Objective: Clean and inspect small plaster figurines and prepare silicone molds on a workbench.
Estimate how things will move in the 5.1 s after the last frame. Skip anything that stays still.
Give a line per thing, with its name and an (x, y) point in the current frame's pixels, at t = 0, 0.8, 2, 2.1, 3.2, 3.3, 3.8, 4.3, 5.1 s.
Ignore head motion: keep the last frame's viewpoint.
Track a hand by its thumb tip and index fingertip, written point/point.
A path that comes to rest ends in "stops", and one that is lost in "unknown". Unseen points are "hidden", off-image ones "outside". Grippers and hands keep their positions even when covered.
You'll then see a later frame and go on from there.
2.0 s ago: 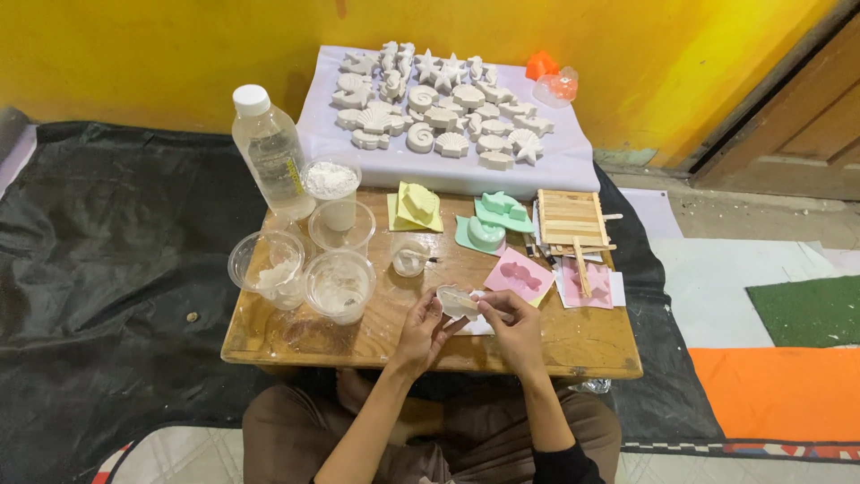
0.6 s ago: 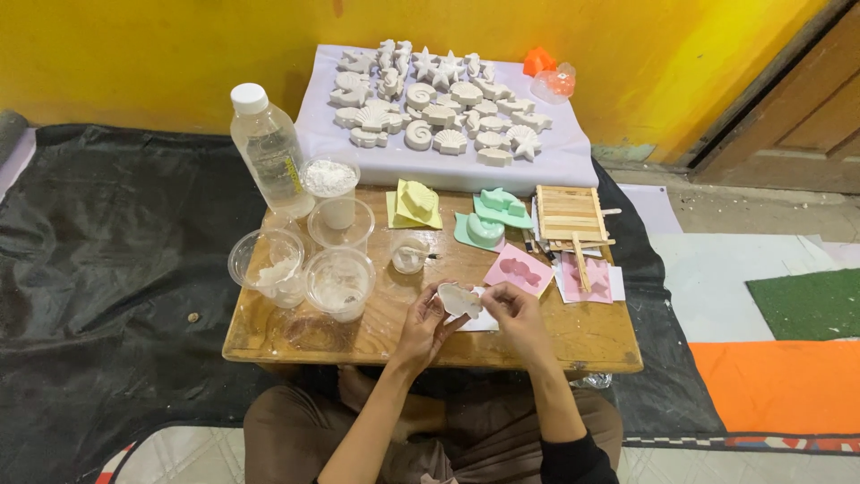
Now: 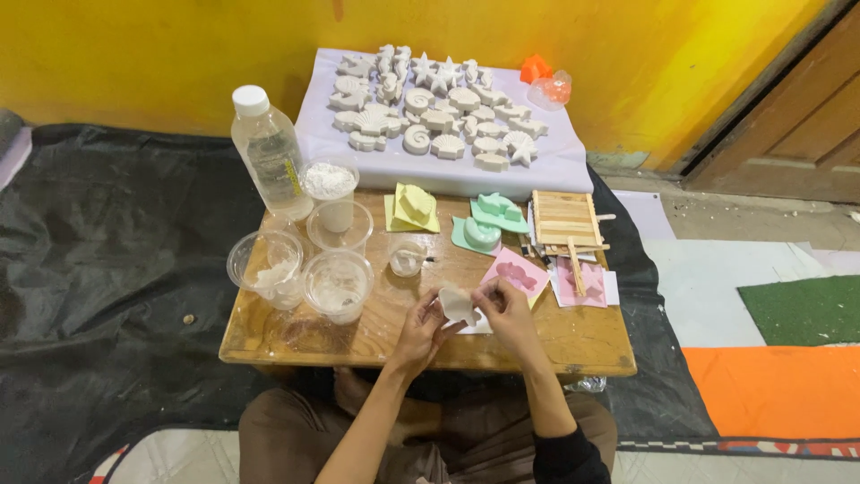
wooden popsicle stick: (476, 294) (466, 284) (448, 289) (449, 289) (478, 275) (477, 279) (461, 290) (461, 300) (464, 307)
right hand: (471, 294)/(476, 298) (474, 284)/(482, 284) (460, 288)/(473, 280) (461, 288)/(473, 279) (483, 277)/(493, 269) (484, 284)/(495, 275) (471, 289)/(486, 277) (468, 299)/(483, 288) (469, 304)/(483, 296)

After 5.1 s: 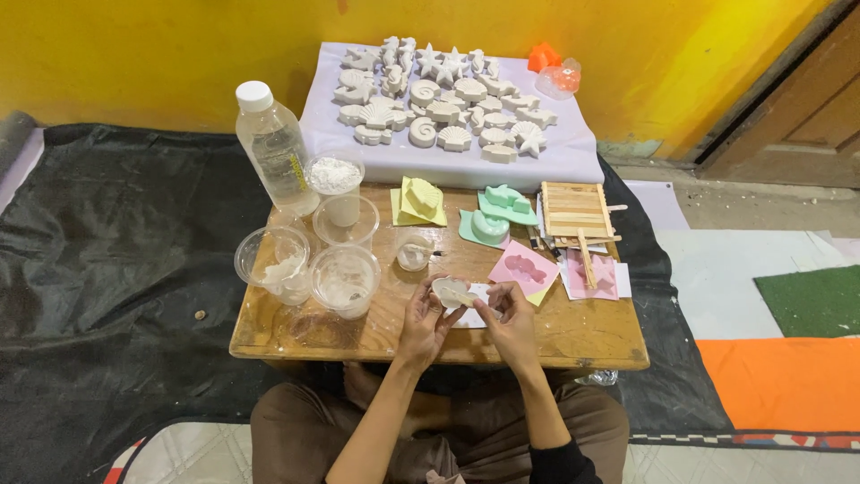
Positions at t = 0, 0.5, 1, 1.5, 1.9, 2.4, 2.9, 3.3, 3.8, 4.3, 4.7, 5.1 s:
wooden popsicle stick: (470, 304) (459, 302) (442, 295) (440, 292) (459, 300) (458, 296) (465, 281) (462, 289) (469, 288) (490, 282) (492, 296) (494, 292)
right hand: (475, 301)/(489, 292) (466, 298)/(484, 293) (455, 299)/(482, 299) (452, 298)/(484, 293) (467, 295)/(498, 283) (468, 294)/(498, 281) (478, 281)/(508, 270) (470, 284)/(500, 267) (476, 283)/(502, 265) (500, 284)/(501, 284) (506, 294)/(508, 295) (508, 292)/(509, 295)

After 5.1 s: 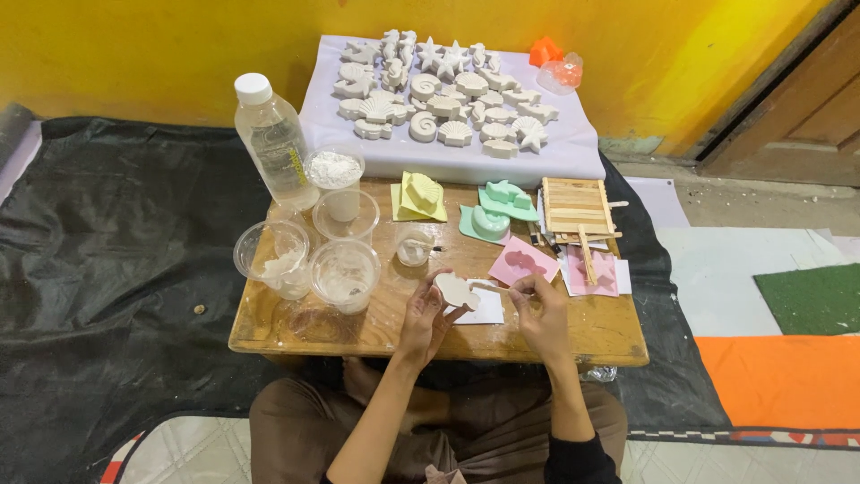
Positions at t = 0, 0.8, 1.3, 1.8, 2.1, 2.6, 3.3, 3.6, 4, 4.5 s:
wooden popsicle stick: (496, 289) (482, 295) (482, 285) (491, 282) (489, 291) (484, 302) (481, 303) (502, 302) stops
left hand: (434, 286)/(446, 268) (441, 292)/(454, 267) (440, 294)/(454, 276) (447, 291)/(456, 274) (459, 302)/(455, 279) (460, 299)/(453, 287) (463, 301)/(452, 288) (464, 300)/(454, 287) (464, 300)/(452, 278) (462, 299)/(449, 275)
right hand: (510, 289)/(511, 292) (487, 294)/(493, 291) (490, 286)/(494, 285) (495, 279)/(500, 279) (490, 290)/(501, 286) (485, 299)/(494, 300) (483, 301)/(493, 302) (504, 301)/(512, 303) stops

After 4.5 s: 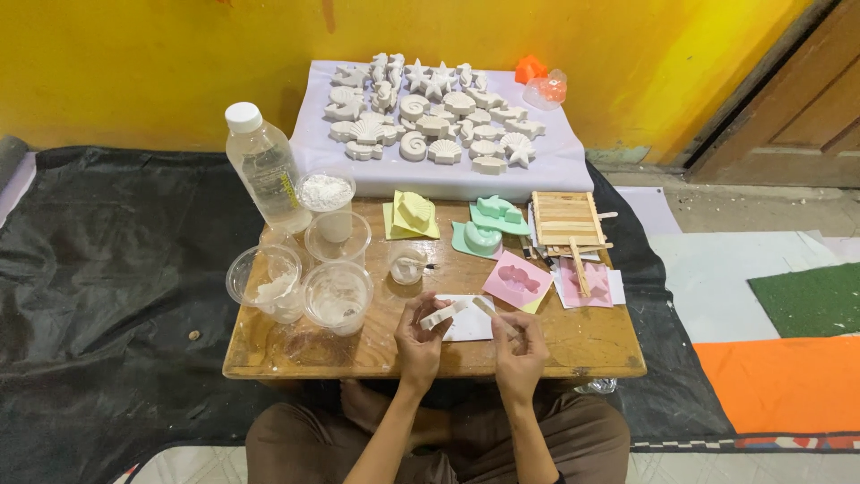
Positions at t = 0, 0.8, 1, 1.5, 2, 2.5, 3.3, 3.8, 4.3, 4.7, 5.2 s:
white plaster fish figurine: (441, 315) (454, 315) (454, 313) (456, 315) (462, 317) (464, 325) (467, 325) (469, 325) (462, 325) stops
wooden popsicle stick: (493, 315) (513, 313) (515, 314) (497, 319) (511, 313) (492, 313) (500, 307) (489, 315) (496, 327) stops
left hand: (451, 317)/(437, 294) (456, 319)/(451, 301) (457, 315)/(452, 296) (464, 316)/(461, 301) (467, 316)/(467, 302) (467, 321)/(470, 304) (467, 324)/(474, 309) stops
right hand: (497, 319)/(500, 319) (524, 322)/(522, 312) (515, 320)/(513, 313) (509, 327)/(508, 318) (517, 319)/(520, 312) (497, 315)/(502, 312) (509, 308)/(510, 306) (497, 320)/(499, 316) (509, 332)/(510, 329) stops

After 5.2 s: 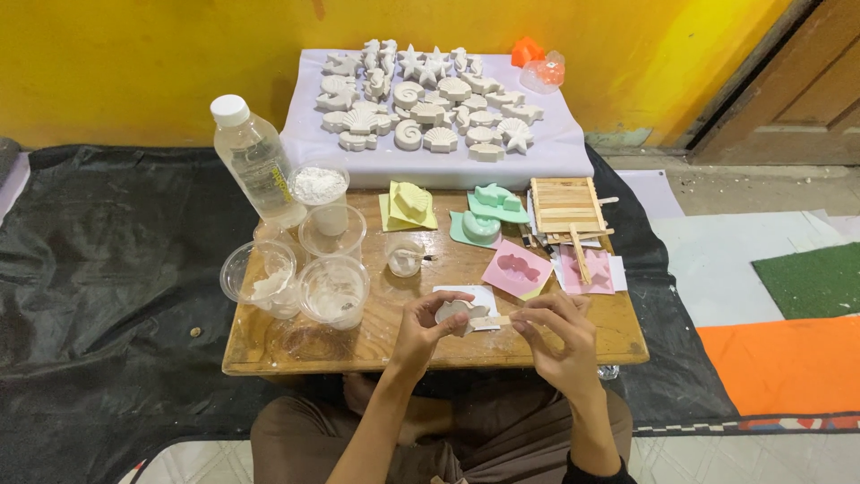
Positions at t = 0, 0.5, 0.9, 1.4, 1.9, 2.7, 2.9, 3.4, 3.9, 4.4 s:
white plaster fish figurine: (460, 316) (456, 311) (459, 311) (462, 312) (465, 311) (466, 307) (466, 308) (469, 311) (475, 312) (479, 311)
wooden popsicle stick: (500, 321) (504, 313) (496, 314) (497, 304) (485, 302) (478, 298) (483, 297) (493, 297) (483, 313) (489, 317)
left hand: (469, 313)/(472, 302) (463, 310)/(459, 295) (464, 309)/(463, 298) (462, 306)/(458, 301) (462, 304)/(455, 303) (463, 304)/(455, 306) (463, 305)/(459, 304) (465, 306)/(457, 302) (468, 312)/(467, 297) (468, 311)/(469, 300)
right hand: (513, 322)/(512, 320) (516, 320)/(518, 314) (502, 319)/(505, 313) (505, 309)/(509, 305) (497, 311)/(500, 305) (489, 308)/(492, 301) (495, 306)/(496, 299) (503, 308)/(506, 299) (501, 320)/(496, 314) (506, 321)/(502, 318)

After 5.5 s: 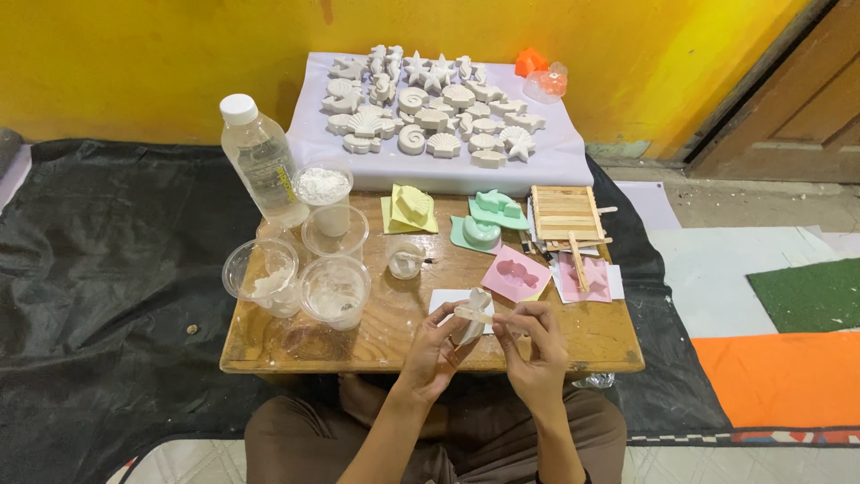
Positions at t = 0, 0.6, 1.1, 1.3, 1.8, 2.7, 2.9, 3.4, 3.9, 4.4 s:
white plaster fish figurine: (473, 316) (468, 314) (465, 312) (466, 311) (464, 309) (456, 306) (453, 304) (449, 302) (447, 301) (435, 286)
wooden popsicle stick: (481, 317) (477, 324) (471, 328) (472, 326) (468, 326) (467, 327) (466, 329) (472, 315) (478, 317) (500, 315)
left hand: (467, 315)/(462, 308) (464, 309)/(459, 308) (462, 310)/(457, 306) (462, 308)/(457, 307) (458, 307)/(449, 308) (452, 303)/(444, 289) (450, 300)/(440, 289) (444, 304)/(427, 293) (446, 303)/(431, 296) (439, 294)/(425, 287)
right hand: (498, 325)/(496, 316) (492, 334)/(490, 325) (487, 337)/(487, 328) (489, 336)/(490, 325) (484, 335)/(483, 326) (482, 334)/(482, 326) (480, 337)/(480, 329) (481, 323)/(482, 315) (483, 325)/(484, 316) (506, 324)/(508, 320)

